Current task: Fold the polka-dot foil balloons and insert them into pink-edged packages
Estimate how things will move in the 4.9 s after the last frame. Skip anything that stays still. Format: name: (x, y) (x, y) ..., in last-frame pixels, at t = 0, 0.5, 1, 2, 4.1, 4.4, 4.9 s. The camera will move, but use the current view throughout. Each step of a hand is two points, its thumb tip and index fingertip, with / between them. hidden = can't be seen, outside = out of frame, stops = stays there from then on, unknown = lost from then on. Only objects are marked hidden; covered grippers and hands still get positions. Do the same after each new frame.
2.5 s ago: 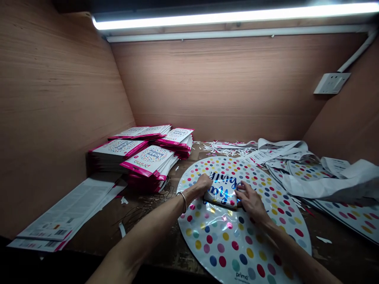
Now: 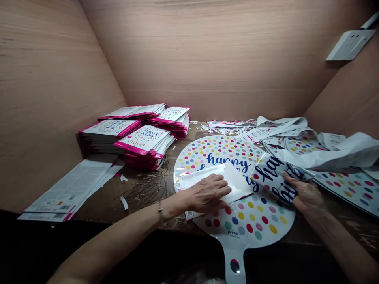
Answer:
polka-dot foil birthday balloon: (277, 176) (269, 181) (250, 179) (242, 179) hidden hidden hidden
pink-edged balloon package: (213, 188) (204, 188) (204, 186) (208, 190) hidden hidden (212, 175)
left hand: (230, 212)/(224, 200) (244, 207)/(230, 193) (249, 213)/(235, 197) (249, 207)/(238, 205) unknown
right hand: (281, 176)/(286, 173) (274, 178)/(277, 174) (249, 172)/(254, 170) (248, 169)/(245, 171) unknown

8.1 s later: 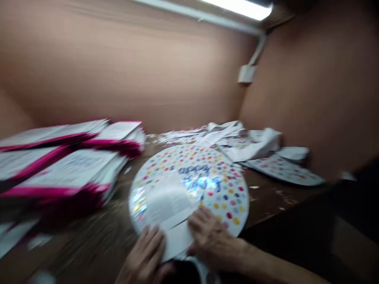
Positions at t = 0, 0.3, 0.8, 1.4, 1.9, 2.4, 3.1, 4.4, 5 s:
pink-edged balloon package: (169, 211) (162, 219) (161, 212) (149, 237) outside outside outside (1, 155) (81, 139)
left hand: (170, 265)/(172, 242) (166, 274)/(166, 253) (155, 239)/(157, 240) (147, 282)/(158, 270) (156, 203)/(155, 216) (157, 218)/(153, 221) (163, 232)/(162, 232) outside unknown
right hand: (188, 256)/(189, 241) (190, 250)/(186, 244) (183, 216)/(187, 220) (189, 253)/(167, 250) (179, 199)/(171, 206) (174, 214)/(173, 217) (177, 228)/(169, 229) unknown

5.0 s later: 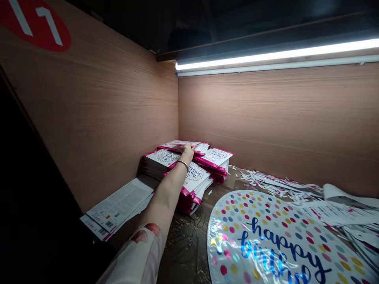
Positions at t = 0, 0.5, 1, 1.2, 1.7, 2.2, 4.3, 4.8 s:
polka-dot foil birthday balloon: (281, 254) (281, 254) (281, 254) (281, 254) outside (309, 283) (362, 124) (321, 283)
pink-edged balloon package: (204, 153) (222, 155) (211, 151) stops

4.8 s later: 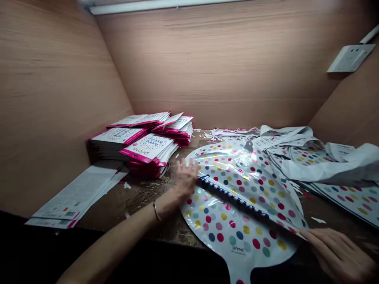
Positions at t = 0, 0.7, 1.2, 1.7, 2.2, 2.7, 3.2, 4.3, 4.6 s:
polka-dot foil birthday balloon: (244, 185) (216, 202) (212, 200) (215, 196) (225, 205) (223, 206) (216, 185) (225, 169) (223, 171)
left hand: (198, 179)/(201, 170) (241, 237)/(235, 234) (233, 229)/(232, 227) (192, 203)/(189, 199) (213, 216)/(214, 189) (218, 237)/(225, 222) (202, 192)/(201, 190) (218, 166)/(214, 163) (215, 163)/(212, 162)
right hand: (315, 244)/(298, 230) (189, 185)/(188, 185) (185, 181)/(187, 178) unknown

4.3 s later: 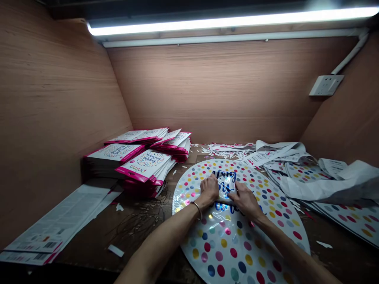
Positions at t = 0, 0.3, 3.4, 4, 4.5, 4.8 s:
polka-dot foil birthday balloon: (225, 188) (223, 190) hidden (262, 225) (263, 266) (261, 270)
pink-edged balloon package: (59, 221) (59, 221) (195, 218) (198, 222) (212, 224) (216, 222)
left hand: (218, 183)/(214, 180) (215, 180)/(211, 179) (247, 254)/(231, 235) (253, 261)/(233, 241) outside/(243, 272) outside/(241, 273)
right hand: (229, 194)/(229, 181) (226, 201)/(221, 190) unknown

